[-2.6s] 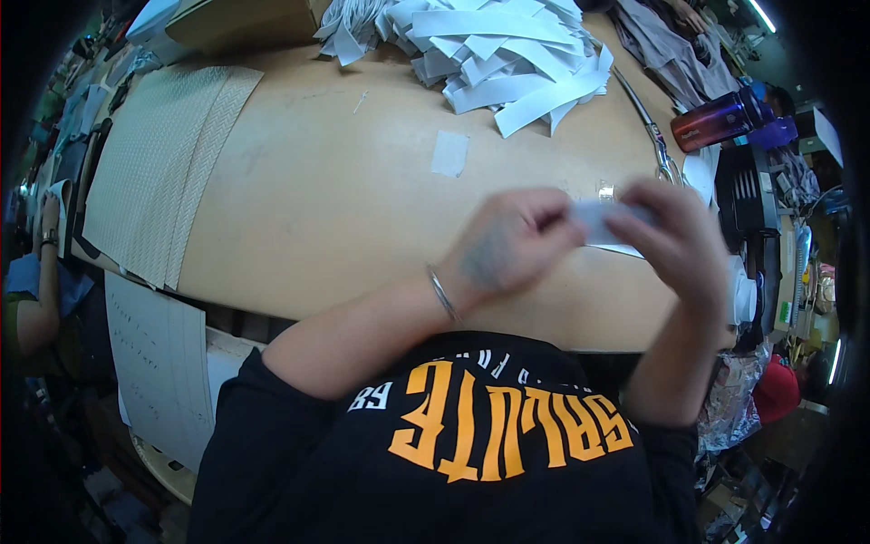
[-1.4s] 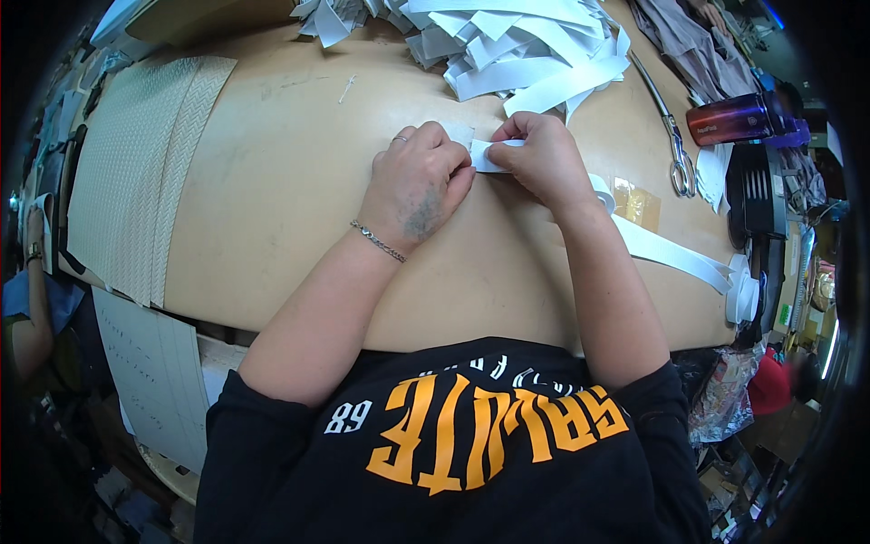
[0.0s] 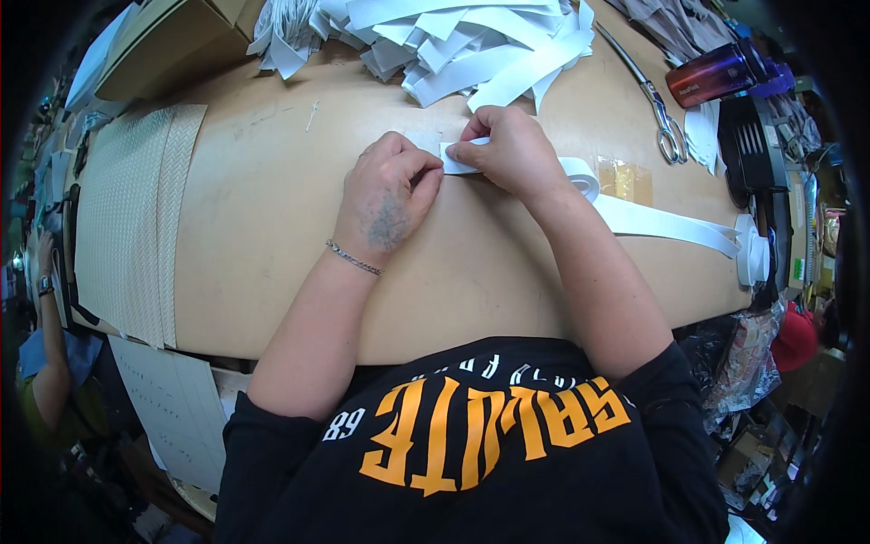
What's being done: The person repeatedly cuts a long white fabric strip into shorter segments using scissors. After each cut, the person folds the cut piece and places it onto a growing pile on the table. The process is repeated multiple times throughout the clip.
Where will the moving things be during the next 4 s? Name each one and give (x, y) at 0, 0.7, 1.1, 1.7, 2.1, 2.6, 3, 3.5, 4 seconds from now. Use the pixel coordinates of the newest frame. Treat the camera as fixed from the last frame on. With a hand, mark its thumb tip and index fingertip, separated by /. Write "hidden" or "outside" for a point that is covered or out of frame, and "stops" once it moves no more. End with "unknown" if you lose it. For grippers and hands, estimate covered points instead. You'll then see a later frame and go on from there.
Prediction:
long white fabric strip: (593, 201) (586, 192) (579, 188) (628, 177) (635, 183) (604, 177) stops
left hand: (432, 174)/(433, 164) (428, 180)/(433, 172) (417, 172)/(428, 163) (407, 170)/(423, 159) (408, 178)/(430, 164) (419, 185)/(439, 168) stops
right hand: (455, 152)/(470, 145) (452, 156)/(464, 145) (568, 174)/(554, 140) (636, 182)/(638, 167) (557, 173)/(551, 153) (462, 175)/(456, 160) (463, 174)/(460, 160) stops

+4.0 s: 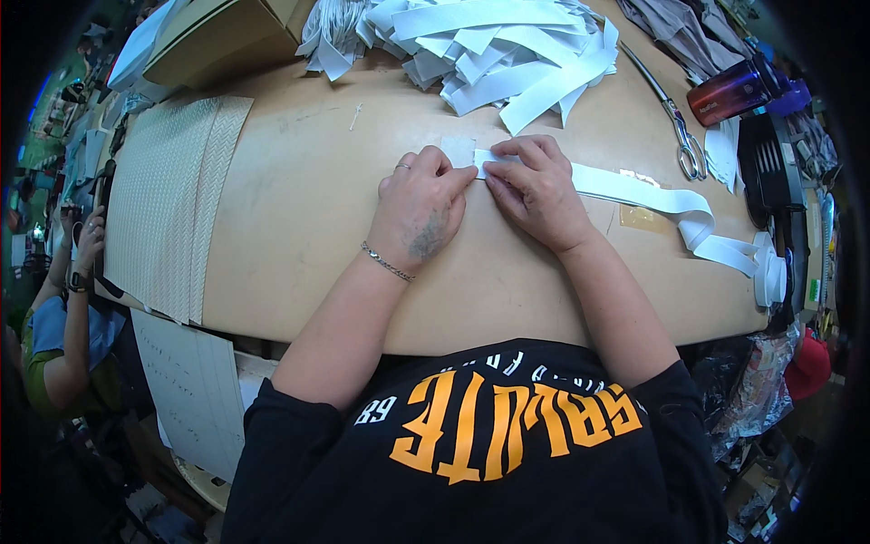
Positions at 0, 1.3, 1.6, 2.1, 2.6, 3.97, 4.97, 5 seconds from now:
long white fabric strip: (628, 189) (644, 194) (646, 195) (648, 191) (652, 192) (615, 188) (639, 198) (637, 196)
left hand: (456, 191)/(470, 178) (451, 187)/(468, 175) (450, 183)/(464, 172) (442, 171)/(456, 162) (435, 169)/(451, 160) (444, 177)/(459, 167) (454, 179)/(467, 176) (455, 179)/(467, 175)
right hand: (493, 180)/(494, 170) (484, 184)/(484, 173) (482, 183)/(482, 167) (687, 233)/(705, 214) (688, 215)/(707, 189) (623, 209)/(623, 187) (514, 180)/(503, 169) (509, 179)/(497, 167)

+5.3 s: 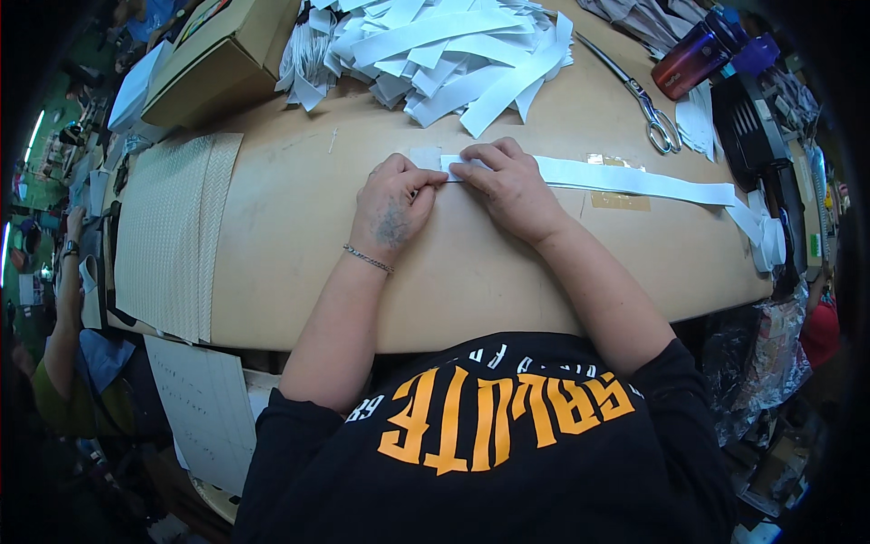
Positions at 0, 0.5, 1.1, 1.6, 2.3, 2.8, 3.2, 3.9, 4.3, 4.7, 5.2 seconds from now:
long white fabric strip: (605, 178) (610, 178) (636, 179) (645, 179) (647, 180) (646, 180) (650, 183) (636, 182) stops
large metal scissors: (639, 94) (639, 94) (639, 94) (639, 94) (639, 94) (639, 94) (639, 94) (629, 90) (639, 101) (636, 304) (634, 299)
left hand: (430, 187)/(441, 181) (430, 181)/(443, 166) (436, 168)/(428, 158) (421, 164)/(415, 153) (426, 163)/(418, 153) (425, 165)/(420, 153) (579, 185)/(580, 176) stops
right hand: (475, 184)/(458, 169) (472, 185)/(455, 166) (571, 183)/(569, 176) (591, 183)/(583, 178) (585, 186)/(585, 180) (588, 187)/(587, 183) (587, 195)/(590, 183) (643, 127)/(645, 123) (656, 133)/(661, 135) (648, 344)/(627, 369) (645, 332)/(623, 366)

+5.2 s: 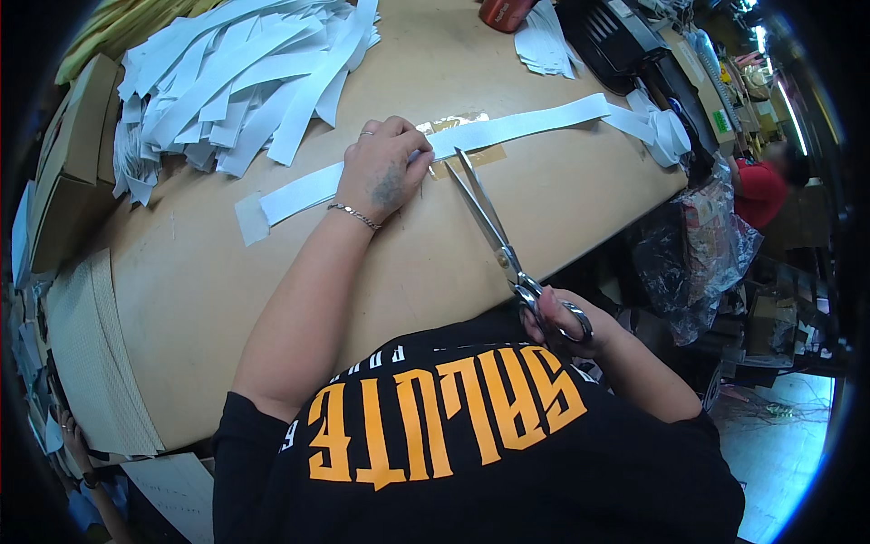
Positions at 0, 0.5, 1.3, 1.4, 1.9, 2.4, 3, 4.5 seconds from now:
large metal scissors: (510, 261) (507, 257) (490, 242) (490, 242) (486, 231) (489, 232) (489, 232) (481, 213)
left hand: (422, 158)/(421, 152) (415, 154)/(420, 150) (414, 153)/(419, 149) (413, 151)/(418, 144) (400, 134)/(406, 101) (403, 149)/(410, 109) (401, 154)/(412, 112) (402, 156)/(407, 117)
right hand: (540, 288)/(535, 326) (538, 281)/(531, 324) (495, 268)/(502, 304) (500, 270)/(504, 307) (493, 259)/(503, 293) (499, 263)/(502, 298) (494, 263)/(505, 295) (485, 235)/(500, 279)

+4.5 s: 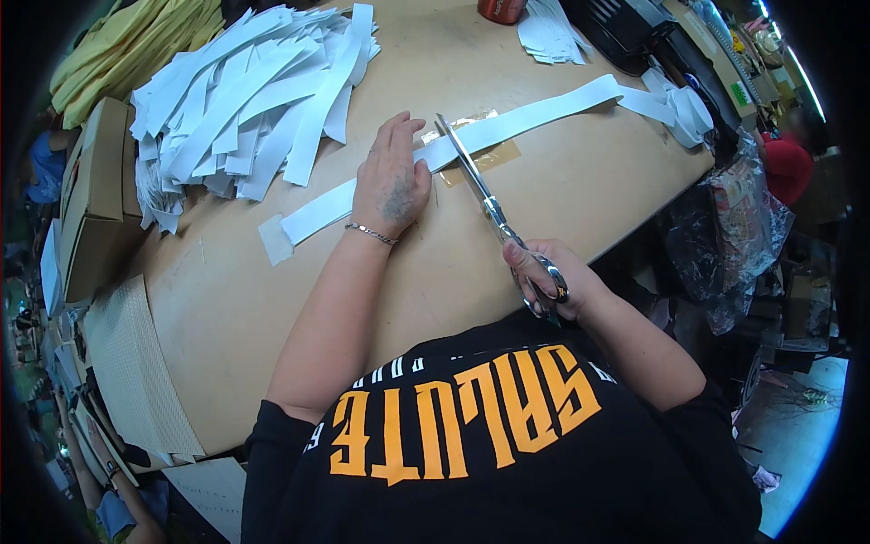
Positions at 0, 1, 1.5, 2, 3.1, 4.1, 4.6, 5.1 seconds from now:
long white fabric strip: (496, 129) (515, 115) (536, 115) (562, 106) (560, 100) (566, 156) (527, 202) (479, 184)
large metal scissors: (496, 216) (482, 36) (486, 44) stops
short white fabric piece: (340, 201) (325, 207) (367, 186) (367, 183) (336, 195) (345, 71) stops
left hand: (416, 163)/(416, 124) (423, 168)/(425, 154) (438, 161)/(441, 148) (439, 163)/(425, 144) (419, 177)/(406, 157) (417, 210)/(393, 179) (313, 328)/(308, 326) (248, 303)/(248, 314)
right hand: (501, 238)/(523, 280) (502, 73)/(517, 69) (462, 162)/(449, 138) (477, 151)/(465, 118) (494, 157)/(492, 148) (434, 248)/(435, 239) (452, 286)/(448, 252) (636, 139)/(630, 124)

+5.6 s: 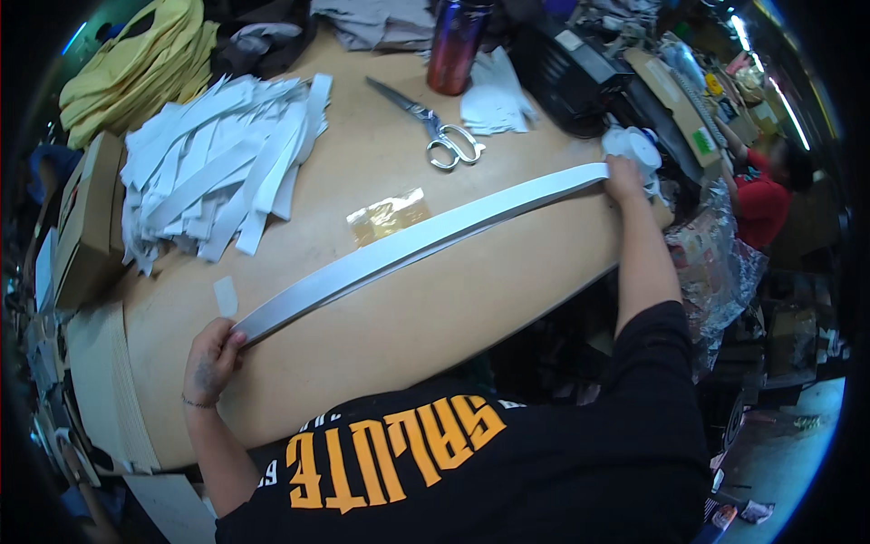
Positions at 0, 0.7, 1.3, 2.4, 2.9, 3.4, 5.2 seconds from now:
long white fabric strip: (428, 234) (382, 268) (378, 267) (337, 274) (335, 271) (397, 246) (355, 233)
left hand: (245, 334)/(240, 339) (263, 319)/(264, 317) (262, 305)/(274, 300) (260, 313)/(256, 301) (261, 313)/(258, 292) stops
right hand: (614, 178)/(609, 167) (285, 301)/(293, 295) (285, 294)/(290, 282) (277, 270)/(282, 261) (275, 264)/(281, 258) (274, 263)/(279, 257) (377, 243)/(364, 233)

